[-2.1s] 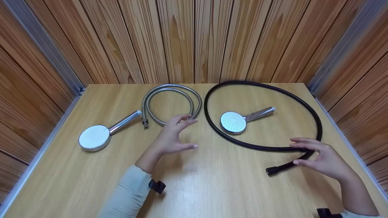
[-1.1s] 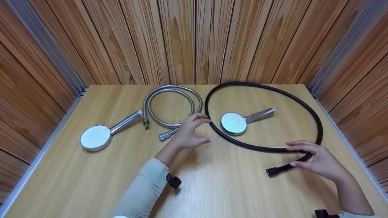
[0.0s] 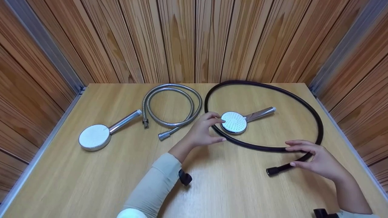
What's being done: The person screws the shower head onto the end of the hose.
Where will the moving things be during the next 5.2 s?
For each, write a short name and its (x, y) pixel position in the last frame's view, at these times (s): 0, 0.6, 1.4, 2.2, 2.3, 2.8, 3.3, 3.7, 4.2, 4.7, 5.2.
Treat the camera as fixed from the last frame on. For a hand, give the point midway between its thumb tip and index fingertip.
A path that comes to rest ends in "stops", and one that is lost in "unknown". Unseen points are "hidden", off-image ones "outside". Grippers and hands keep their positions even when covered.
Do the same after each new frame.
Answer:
chrome shower head with dotted face: (242, 121) (242, 121) (242, 121) (243, 120) (243, 120) (242, 120) (242, 123) (242, 122) (238, 122) (234, 123) (227, 125)
left hand: (228, 131) (237, 132) (245, 130) (249, 126) (249, 125) (246, 126) (245, 129) (244, 128) (241, 128) (240, 128) (234, 128)
right hand: (291, 158) (290, 159) (293, 163) (288, 164) (287, 165) (287, 165) (282, 168) (281, 171) (281, 171) (281, 170) (280, 168)

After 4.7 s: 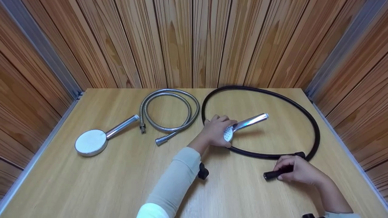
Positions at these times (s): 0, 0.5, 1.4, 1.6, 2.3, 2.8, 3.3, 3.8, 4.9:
chrome shower head with dotted face: (231, 128) (224, 130) (218, 135) (217, 136) (217, 137) (210, 140) (203, 142) (200, 146) (205, 148)
left hand: (237, 133) (232, 133) (230, 134) (231, 135) (231, 137) (225, 141) (218, 143) (216, 147) (222, 151)
right hand: (278, 176) (277, 173) (273, 172) (273, 172) (271, 166) (268, 161) (263, 157) (262, 153) (258, 154)

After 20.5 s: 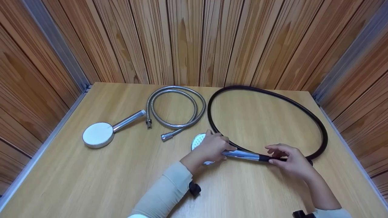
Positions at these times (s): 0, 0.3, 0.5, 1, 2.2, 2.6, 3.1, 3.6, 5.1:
left hand: (234, 154) (233, 156) (231, 155) (232, 155) (206, 137) (192, 136) (181, 137) (176, 136) (159, 136)
right hand: (270, 155) (267, 156) (264, 154) (256, 153) (237, 141) (233, 139) (229, 137) (226, 136) (212, 134)

